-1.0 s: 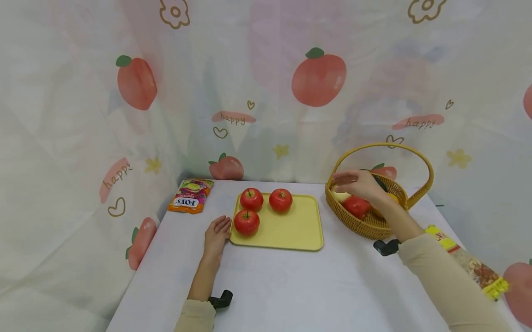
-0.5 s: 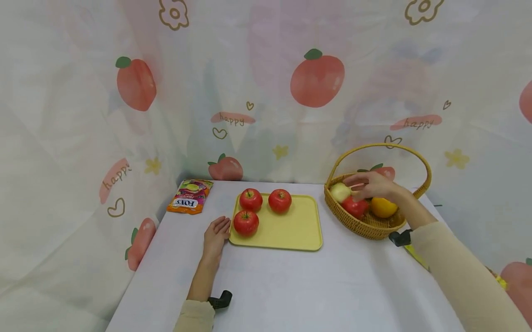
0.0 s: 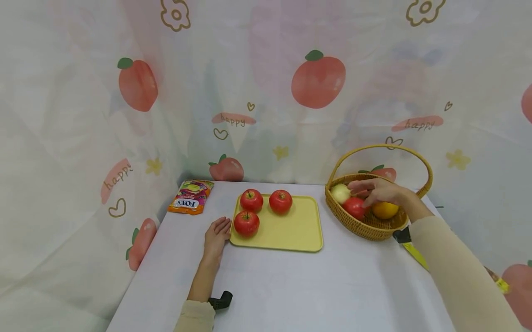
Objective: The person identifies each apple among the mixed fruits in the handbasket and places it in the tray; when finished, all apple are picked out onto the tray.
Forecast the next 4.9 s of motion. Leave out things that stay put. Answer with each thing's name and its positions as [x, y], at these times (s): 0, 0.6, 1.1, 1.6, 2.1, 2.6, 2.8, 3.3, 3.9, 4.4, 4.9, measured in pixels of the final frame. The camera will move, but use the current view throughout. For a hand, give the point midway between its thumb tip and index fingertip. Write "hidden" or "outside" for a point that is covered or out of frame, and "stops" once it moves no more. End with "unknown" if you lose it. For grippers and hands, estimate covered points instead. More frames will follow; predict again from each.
red apple: [355, 208] [355, 208] [355, 208] [356, 210] [359, 210] [358, 202] [356, 198] [351, 194] [337, 196] [318, 200] [309, 205]
right hand: [364, 196] [362, 201] [361, 202] [363, 204] [366, 201] [369, 191] [367, 188] [364, 184] [351, 187] [332, 191] [323, 195]

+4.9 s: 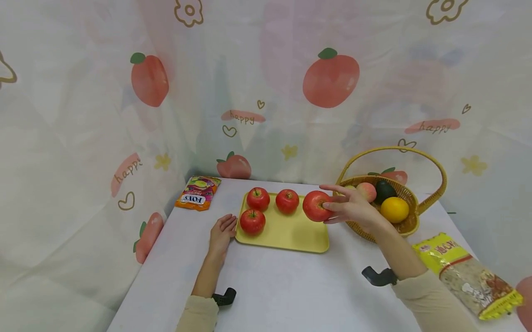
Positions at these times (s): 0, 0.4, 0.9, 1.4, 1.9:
red apple: [317, 206] [311, 210] [298, 214] [291, 218] [289, 221]
right hand: [331, 197] [325, 200] [312, 204] [308, 209] [306, 212]

